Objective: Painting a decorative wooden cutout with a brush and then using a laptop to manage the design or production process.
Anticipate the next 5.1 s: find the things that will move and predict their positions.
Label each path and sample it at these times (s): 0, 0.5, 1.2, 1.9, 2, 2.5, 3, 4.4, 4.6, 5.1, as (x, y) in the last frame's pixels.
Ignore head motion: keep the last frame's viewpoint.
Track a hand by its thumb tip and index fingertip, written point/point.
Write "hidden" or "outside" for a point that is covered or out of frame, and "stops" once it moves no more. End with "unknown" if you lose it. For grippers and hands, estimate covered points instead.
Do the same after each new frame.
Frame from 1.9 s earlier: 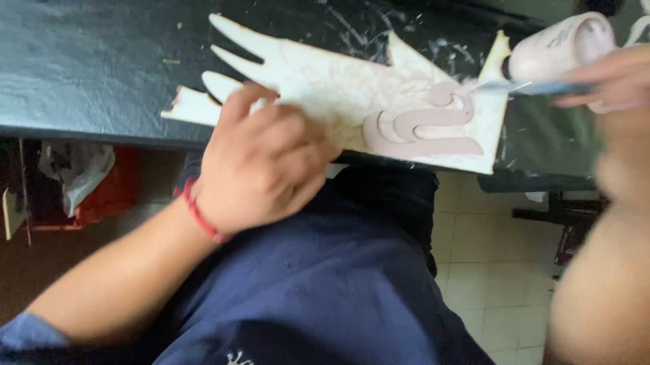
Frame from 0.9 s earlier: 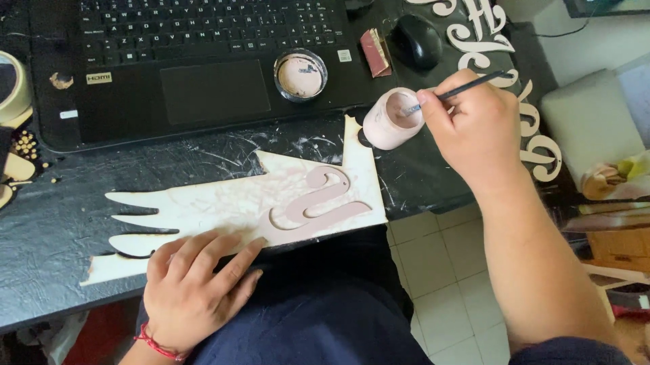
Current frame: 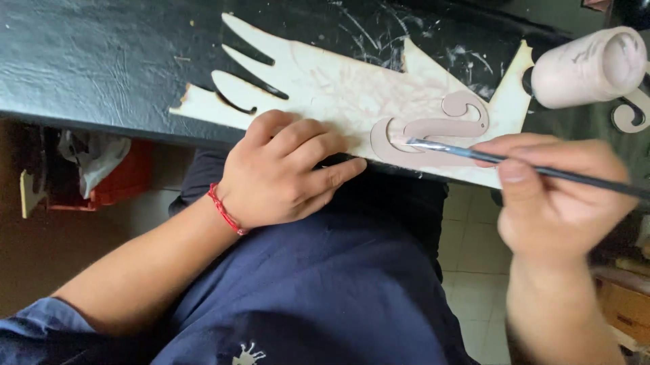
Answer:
black-handled paintbrush: (523, 166) (502, 184) (400, 67) (453, 75) (441, 78) (450, 85) (453, 61) (497, 75) (481, 76) (479, 80)
right hand: (507, 154)/(518, 153) (467, 165)/(475, 168) (387, 67)/(396, 70) (420, 79)/(434, 83) (412, 87)/(420, 93) (417, 91)/(430, 88) (429, 51)/(446, 56) (478, 57)/(487, 67) (445, 73)/(458, 80) (449, 69)/(463, 84)

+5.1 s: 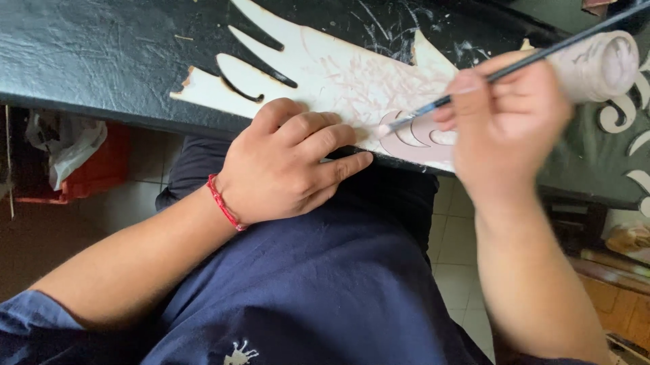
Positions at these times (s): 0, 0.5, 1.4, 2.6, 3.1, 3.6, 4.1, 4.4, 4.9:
black-handled paintbrush: (503, 72) (518, 63) (528, 185) (543, 168) (552, 186) (548, 196) (538, 197) (555, 194) (574, 170)
left hand: (350, 173)/(371, 155) (348, 174)/(371, 155) (352, 172)/(373, 152) (356, 168)/(378, 151) stops
right hand: (473, 60)/(484, 76) (506, 43)/(508, 60) (506, 172)/(510, 165) (521, 155)/(513, 155) (552, 181)/(537, 172) (544, 190)/(536, 182) (528, 189)/(526, 184) (551, 187)/(548, 180) (577, 157)/(563, 156)

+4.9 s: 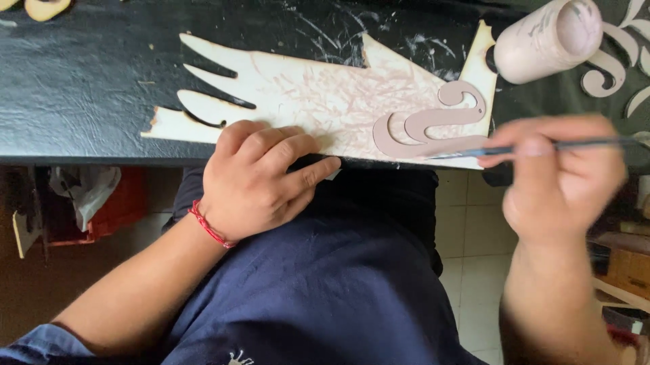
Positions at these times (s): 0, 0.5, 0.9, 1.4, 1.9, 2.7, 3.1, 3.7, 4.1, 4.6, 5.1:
black-handled paintbrush: (533, 148) (510, 43) (487, 16) (527, 20) (541, 49) (493, 86) (447, 44) (433, 37) (428, 43) (430, 44) (421, 35)
pink wooden script letter y: (433, 122) (433, 122) (433, 122) (433, 122) (433, 122) (433, 122) (433, 122) (433, 122) (433, 122) (433, 122) (430, 105)
left hand: (324, 175)/(339, 156) (319, 180)/(336, 158) (316, 190)/(335, 162) (314, 186)/(335, 162) (316, 183)/(337, 162) (325, 186)/(336, 162) (347, 174)/(363, 145) (349, 166)/(365, 134) (347, 171)/(359, 145) (364, 179)/(371, 160) (403, 129)/(400, 102)
right hand: (530, 134)/(523, 135) (474, 42)/(472, 48) (459, 14)/(457, 27) (499, 7)/(486, 24) (497, 39)/(486, 50) (470, 71)/(461, 79) (424, 34)/(431, 44) (417, 16)/(423, 28) (417, 17)/(425, 28) (416, 24)/(428, 33) (401, 28)/(416, 32)

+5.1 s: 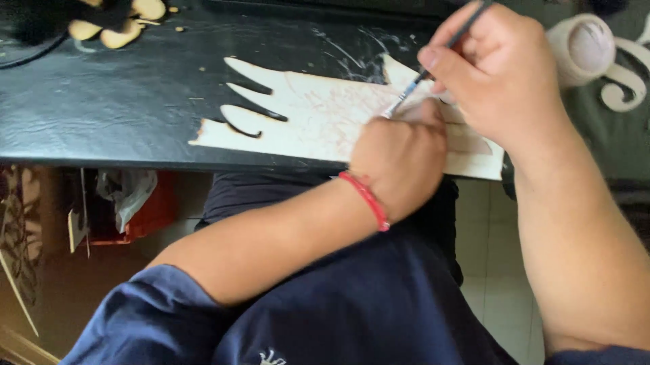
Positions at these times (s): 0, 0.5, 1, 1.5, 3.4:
black-handled paintbrush: (440, 54) (504, 36) (492, 53) (465, 51) (567, 230)
pink wooden script letter y: (449, 116) (432, 111) (428, 114) (425, 115) (464, 120)
left hand: (424, 137)/(420, 113) (428, 152)/(414, 101) (433, 160)/(424, 112) (435, 161)/(432, 132) (436, 235)/(453, 235)
right hand: (422, 48)/(435, 51) (465, 36)/(477, 44) (463, 44)/(477, 54) (428, 55)/(438, 65) (512, 293)/(530, 288)

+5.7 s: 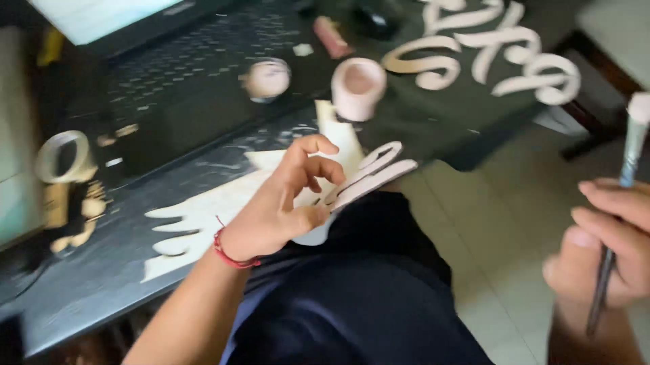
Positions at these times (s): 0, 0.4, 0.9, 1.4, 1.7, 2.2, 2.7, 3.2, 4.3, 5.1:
black-handled paintbrush: (617, 213) outside (526, 234) (354, 163) stops
pink wooden script letter y: (361, 180) (459, 124) (448, 124) stops
black computer mouse: (374, 18) (374, 18) (374, 18) (374, 18) (374, 18) (374, 18) (368, 11) (367, 13) (358, 3) (362, 6)
left hand: (327, 215)/(335, 154) (444, 156)/(448, 117) (390, 209)/(398, 183) (213, 273)/(214, 267) (169, 261)/(168, 259) (129, 258)/(143, 261) (129, 260)/(145, 269) (147, 252)/(149, 257) (145, 256)/(154, 253) (143, 253)/(151, 250)
right hand: (584, 230)/(577, 218) outside (512, 253)/(509, 245) (341, 176)/(326, 176) (324, 172)/(321, 174) (360, 15)/outside (363, 22)/outside (362, 17)/outside (354, 14)/outside (355, 18)/outside

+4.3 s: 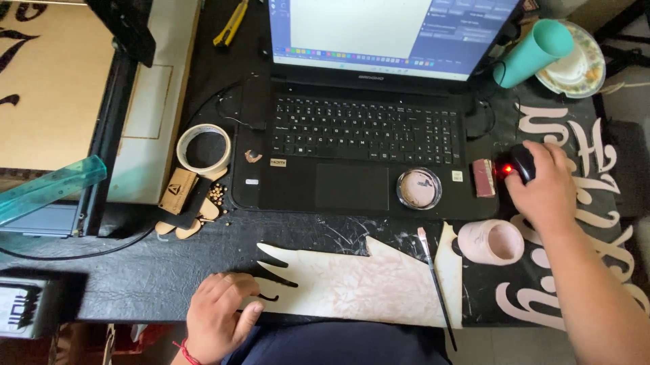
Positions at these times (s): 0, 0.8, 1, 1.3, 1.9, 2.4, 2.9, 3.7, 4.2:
right hand: (514, 175)/(526, 144) (507, 171)/(521, 146) (506, 172)/(515, 148) stops

